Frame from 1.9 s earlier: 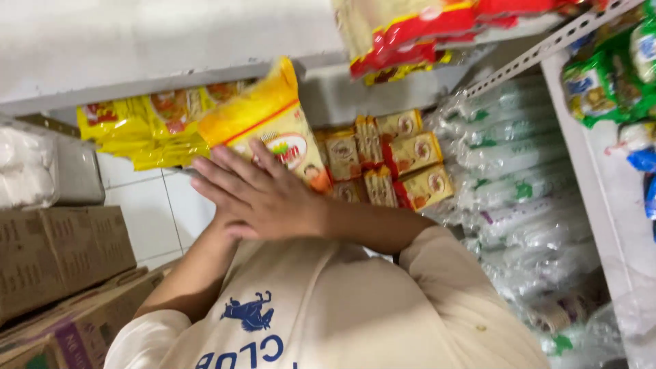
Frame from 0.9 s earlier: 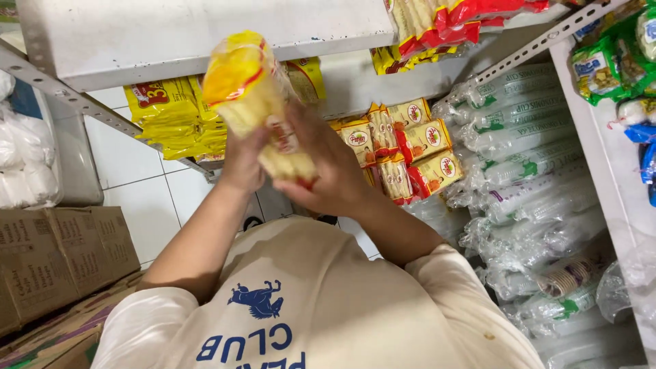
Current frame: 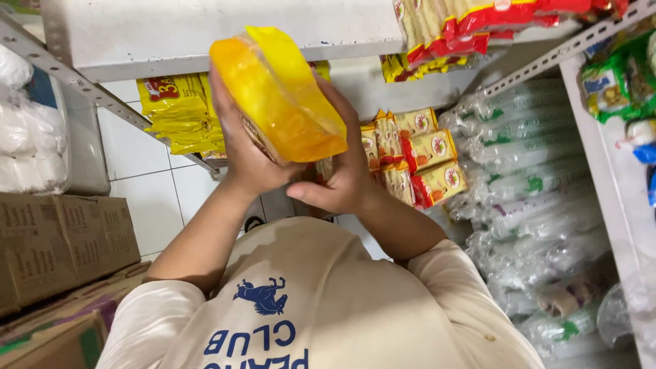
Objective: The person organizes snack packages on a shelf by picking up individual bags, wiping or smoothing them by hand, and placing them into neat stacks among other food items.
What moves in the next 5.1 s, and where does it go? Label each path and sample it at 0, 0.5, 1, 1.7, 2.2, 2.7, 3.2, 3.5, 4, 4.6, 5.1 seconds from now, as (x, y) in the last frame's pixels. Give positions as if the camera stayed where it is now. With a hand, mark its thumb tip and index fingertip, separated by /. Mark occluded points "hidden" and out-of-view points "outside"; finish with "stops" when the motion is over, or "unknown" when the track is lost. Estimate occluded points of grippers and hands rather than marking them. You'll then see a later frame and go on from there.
yellow and red Panen noodle pack: (279, 100) (275, 111) (321, 144) (318, 151) (317, 154) (295, 83) outside outside outside hidden hidden
left hand: (314, 146)/(223, 71) (324, 135)/(219, 122) (291, 142)/(283, 115) (283, 126)/(282, 130) (299, 191)/(258, 123) (290, 96)/(270, 67) outside outside outside (348, 133)/(340, 138) (324, 160)/(322, 166)
right hand: (298, 183)/(330, 90) (355, 112)/(339, 98) (357, 74)/(341, 84) (350, 102)/(330, 102) (350, 80)/(332, 89) (366, 97)/(345, 74) (388, 31)/(375, 10) (384, 8)/outside outside (403, 162)/(398, 168) (358, 182)/(352, 182)

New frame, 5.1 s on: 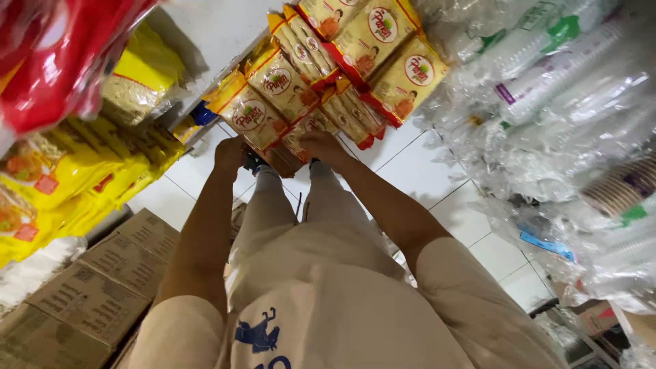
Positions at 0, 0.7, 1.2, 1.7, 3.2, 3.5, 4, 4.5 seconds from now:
yellow and red Panen noodle pack: (249, 113) (248, 104) (274, 141) (177, 225) outside outside outside outside
left hand: (241, 129)/(244, 138) (249, 114)/(246, 114) (263, 144)/(252, 124) (149, 222)/(135, 204) outside outside outside outside
right hand: (298, 141)/(296, 138) (265, 116)/(265, 87) (283, 142)/(274, 119) (182, 195)/(170, 174) outside outside outside outside

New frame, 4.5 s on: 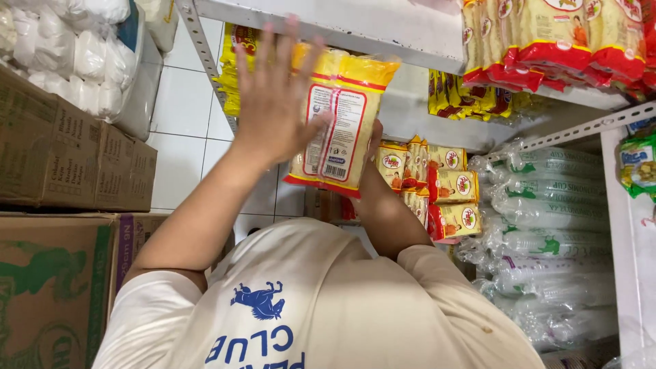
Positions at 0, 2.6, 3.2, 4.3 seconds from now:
yellow and red Panen noodle pack: (455, 220) (455, 220) (455, 220) (462, 238)
right hand: (377, 113)/(328, 79) outside (478, 258)/(478, 251) (460, 248)/(463, 248)

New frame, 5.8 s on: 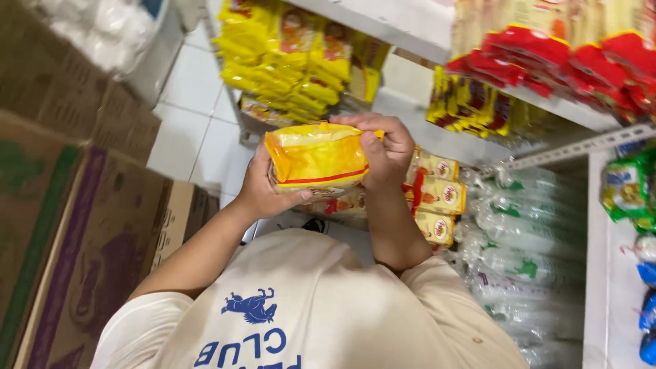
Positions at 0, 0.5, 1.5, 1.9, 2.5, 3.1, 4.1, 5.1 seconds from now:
yellow and red Panen noodle pack: (318, 161) (149, 152) (56, 162) (49, 139) (71, 133) (115, 118) (145, 129) (131, 140)
left hand: (310, 192)/(295, 136) (127, 165)/(125, 121) (39, 171)/(104, 125) (32, 148)/(99, 115) (45, 131)/(104, 102) (217, 179)/(190, 110) (143, 147)/(82, 87) (115, 147)/(158, 121)
right hand: (369, 133)/(363, 126) (188, 174)/(198, 112) (71, 158)/(56, 92) (70, 230)/(34, 165) (109, 167)/(128, 89) (173, 135)/(145, 96) (205, 137)/(157, 108) (164, 136)/(169, 85)

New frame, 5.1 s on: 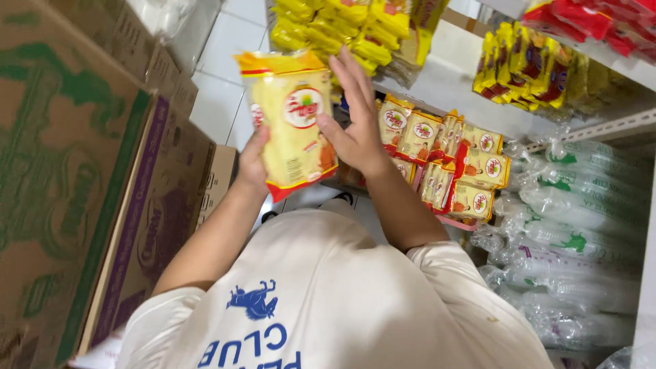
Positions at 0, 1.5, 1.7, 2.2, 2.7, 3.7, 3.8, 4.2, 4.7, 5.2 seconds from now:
yellow and red Panen noodle pack: (292, 121) outside outside outside (627, 110) stops
yellow and red Panen noodle pack: (484, 169) (484, 169) (484, 169) (484, 169) (484, 169) (484, 169) (483, 190) (485, 196) (503, 197) (486, 187)
left hand: (265, 125)/(295, 101) outside outside outside outside (479, 186)/(482, 177) (477, 188)/(480, 174) (487, 197)/(481, 180) (498, 196)/(500, 180) (485, 193)/(490, 168)
right hand: (319, 119)/(332, 67) (588, 46)/(576, 25) (587, 43)/(574, 24) (591, 47)/(561, 25) (516, 90)/(497, 72) (475, 212)/(468, 208) (481, 210)/(474, 207) (493, 206)/(483, 208) (502, 214)/(495, 208) (480, 200)/(500, 186)

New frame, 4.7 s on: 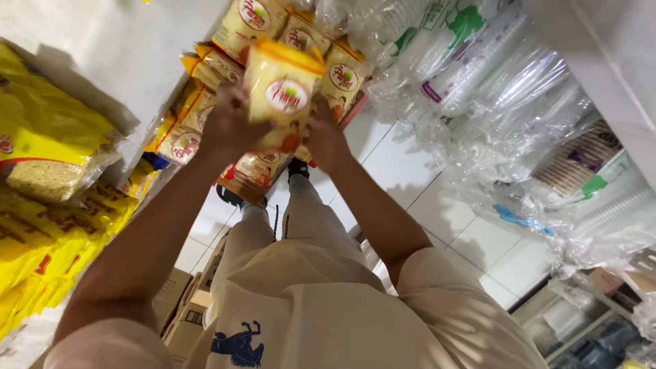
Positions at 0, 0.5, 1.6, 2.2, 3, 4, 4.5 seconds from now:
yellow and red Panen noodle pack: (280, 100) (202, 259) outside outside outside outside outside
left hand: (271, 123)/(246, 98) (209, 274)/(173, 236) outside outside outside outside outside
right hand: (308, 118)/(307, 90) (232, 250)/(226, 187) outside outside outside outside outside

